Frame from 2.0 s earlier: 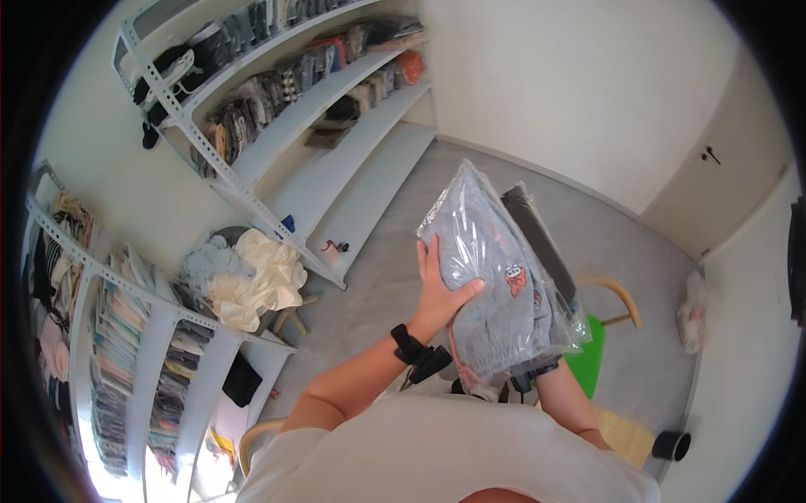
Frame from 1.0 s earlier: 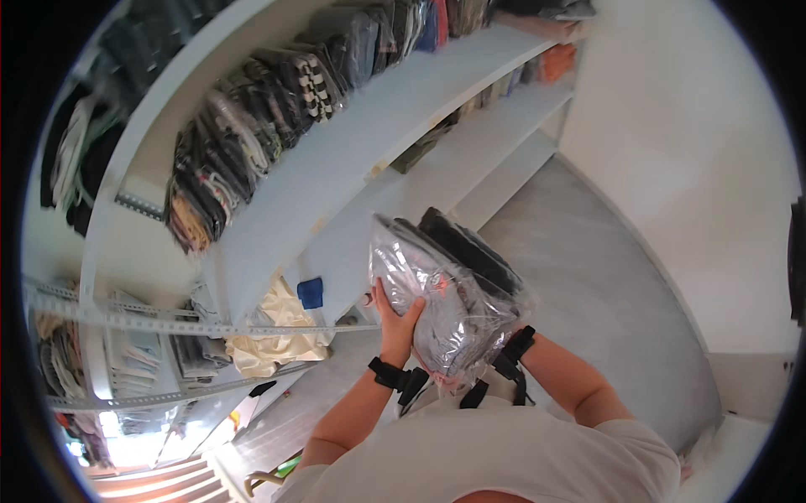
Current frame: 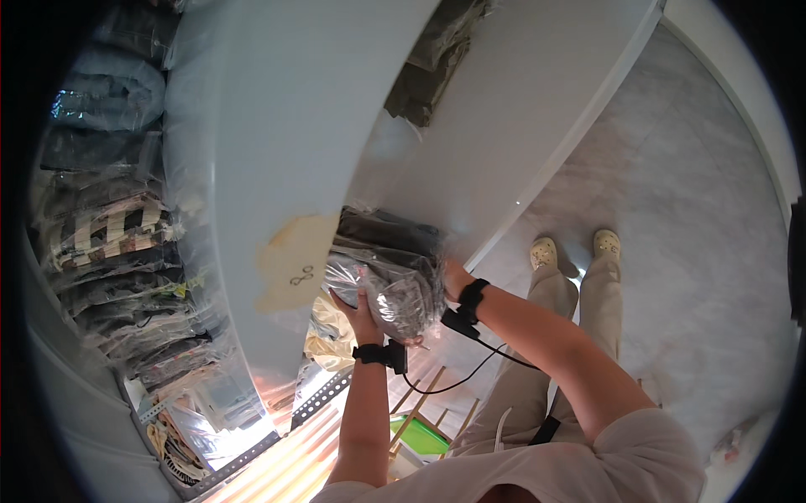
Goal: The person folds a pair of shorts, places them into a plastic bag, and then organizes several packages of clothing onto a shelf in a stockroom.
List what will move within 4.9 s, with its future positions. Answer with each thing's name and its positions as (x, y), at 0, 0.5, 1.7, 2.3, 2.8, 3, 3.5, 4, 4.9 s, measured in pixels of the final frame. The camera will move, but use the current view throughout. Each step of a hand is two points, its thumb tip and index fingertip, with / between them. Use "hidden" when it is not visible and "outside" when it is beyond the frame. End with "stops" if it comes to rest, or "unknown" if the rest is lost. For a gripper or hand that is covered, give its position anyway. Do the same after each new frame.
stack of bagged grey and denim clothes: (388, 274) (386, 264) (391, 252) stops
bagged olive shorts with small label: (418, 91) (418, 91) (509, 108) (525, 109) (529, 112) (531, 113) (531, 110) (522, 126) (497, 165)
left hand: (359, 293)/(331, 289) (368, 293)/(335, 293) (388, 317)/(350, 308) (487, 301)/(481, 281) (513, 224)/(515, 214) (485, 196)/(499, 204) (475, 183)/(488, 196) (492, 227)/(493, 223) (448, 171)/(460, 164)
right hand: (422, 251)/(408, 256) (429, 132)/(440, 138) (617, 148)/(601, 126) (626, 141)/(614, 135) (634, 134)/(626, 132) (629, 120)/(628, 124) (615, 84)/(620, 99) (609, 134)/(610, 120) (567, 184)/(535, 159)

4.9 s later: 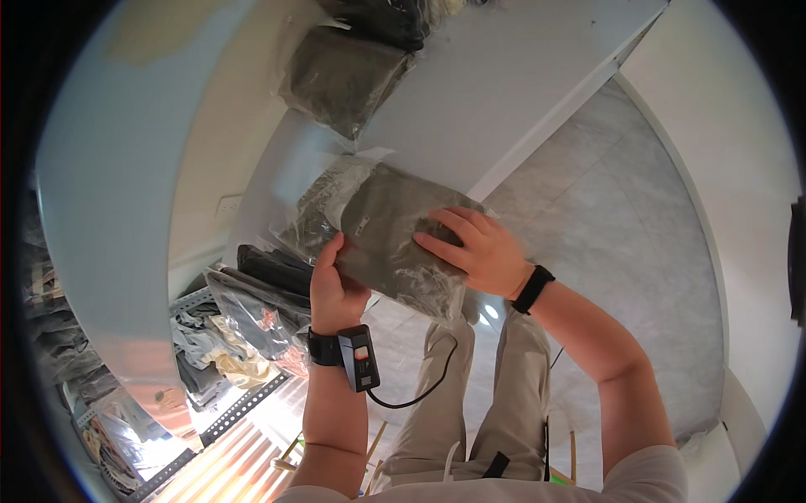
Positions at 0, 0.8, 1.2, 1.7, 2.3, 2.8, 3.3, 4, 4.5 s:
stack of bagged grey and denim clothes: (262, 299) (262, 299) (262, 299) (262, 299) (262, 299) (262, 299) (262, 299) (262, 299) (297, 322)
bagged olive shorts with small label: (384, 236) (308, 236) (300, 218) (290, 130) (340, 40) (325, 28) (331, 44) hidden hidden
bagged folded olive garment: (343, 82) (348, 60) (347, 62) (340, 19) (342, 8) (353, 14) (351, 21) hidden hidden
left hand: (339, 234)/(354, 226) (286, 262)/(289, 252) (267, 238)/(280, 231) (260, 132)/(271, 134) (283, 77)/(293, 90) (296, 41)/(319, 48) (300, 39)/(313, 49) (336, 320)/(296, 290) (263, 328)/(276, 320)
right hand: (455, 258)/(421, 236) (353, 150)/(326, 119) (348, 102)/(334, 85) (361, 25)/(366, 16) (359, 46)/(372, 17) (362, 62)/(401, 37) (369, 113)/(402, 76) (405, 236)/(409, 212) (313, 277)/(327, 273)

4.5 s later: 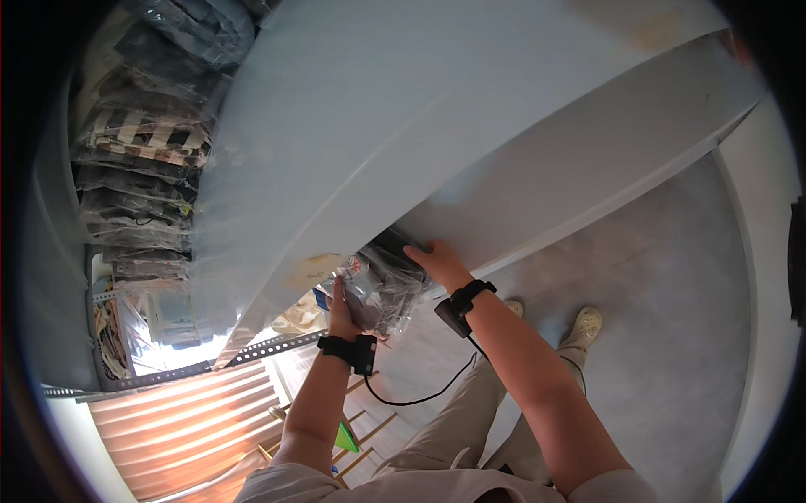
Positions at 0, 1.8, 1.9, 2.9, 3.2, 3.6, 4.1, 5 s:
stack of bagged grey and denim clothes: (380, 283) (441, 77) (438, 76) (443, 78) (434, 76) (433, 80) (435, 76) hidden
left hand: (338, 278)/(352, 277) (409, 101)/(426, 98) (409, 102)/(425, 98) (372, 78)/(422, 77) (387, 66)/(410, 71) (367, 102)/(402, 104) (382, 118)/(404, 115) (363, 440)/(366, 434)
right hand: (411, 248)/(423, 250) (462, 148)/(491, 133) (462, 152)/(491, 137) (458, 196)/(471, 175) (454, 216)/(464, 196) (457, 218)/(464, 200) (458, 220)/(463, 201) (411, 398)/(415, 395)

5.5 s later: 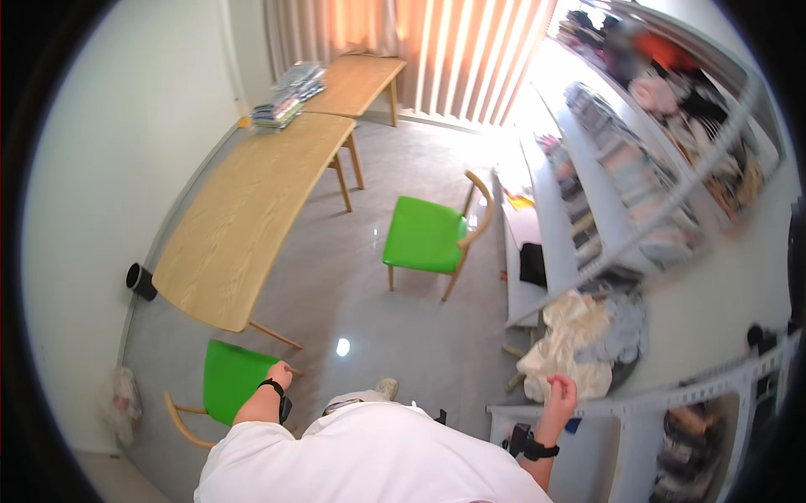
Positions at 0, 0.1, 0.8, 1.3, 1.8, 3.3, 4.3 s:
stack of bagged multicolored shirts: (276, 114) (276, 114) (276, 114) (276, 114) (276, 114) (271, 122) (272, 139)
left hand: (288, 372)/(289, 369) (287, 363)/(287, 359) (291, 303)/(291, 303) (274, 243)/(275, 242) (265, 220)/(266, 218) (261, 142)/(260, 151) (256, 175)/(255, 179)
right hand: (557, 380)/(555, 377) (534, 332)/(531, 328) (441, 159)/(437, 159) (347, 122)/(344, 122) (319, 102)/(317, 103) (297, 113)/(299, 119) (297, 132)/(297, 134)

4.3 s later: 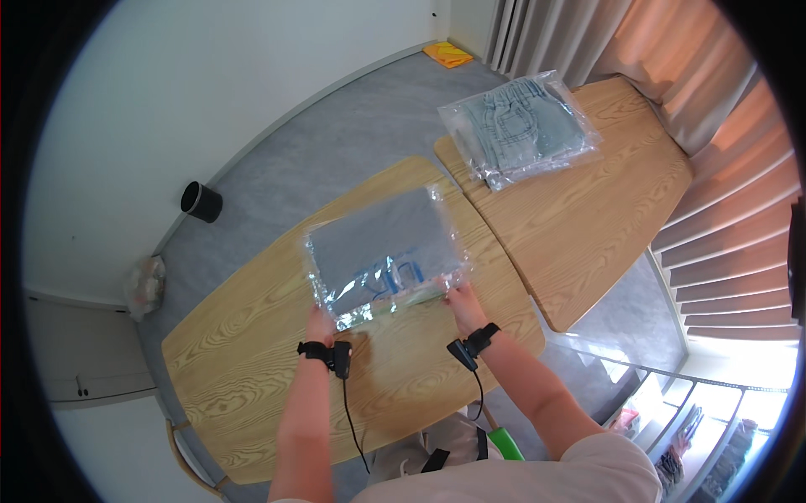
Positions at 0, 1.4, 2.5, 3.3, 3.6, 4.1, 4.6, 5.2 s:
stack of bagged multicolored shirts: (384, 258) (360, 302) (350, 372) (260, 460) outside outside outside outside
left hand: (326, 308)/(326, 305) (357, 348)/(326, 332) (338, 396)/(347, 383) (276, 490)/(270, 473) outside outside outside outside
right hand: (439, 283)/(443, 273) (412, 291)/(405, 283) (379, 357)/(371, 345) (287, 467)/(287, 453) outside outside outside outside

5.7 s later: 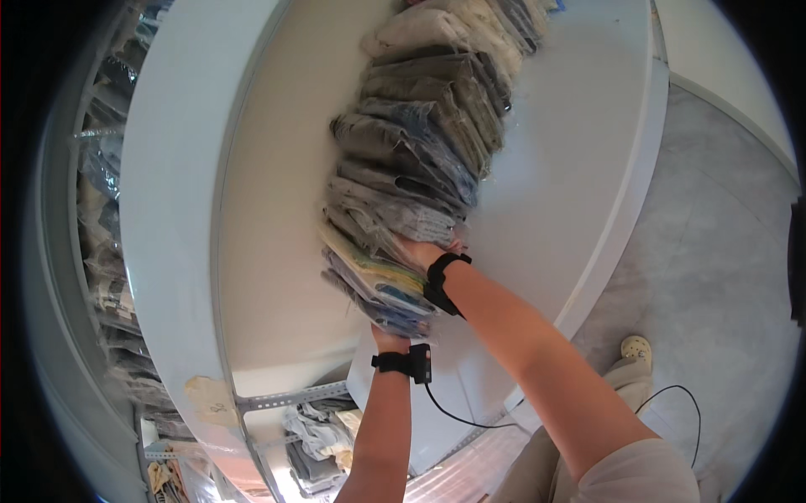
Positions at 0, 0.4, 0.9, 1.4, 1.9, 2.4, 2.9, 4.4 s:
stack of bagged multicolored shirts: (375, 277) (363, 272) (367, 269) (363, 269) (390, 285) (390, 285) (390, 285) hidden
left hand: (370, 307)/(383, 293) (367, 297)/(379, 285) (343, 293)/(366, 275) (346, 283)/(362, 272) (367, 336)/(366, 328) outside outside unknown
right hand: (396, 233)/(406, 226) (385, 290)/(398, 246) (404, 313)/(437, 271) (449, 332)/(457, 306) (550, 409)/(556, 388) outside outside unknown

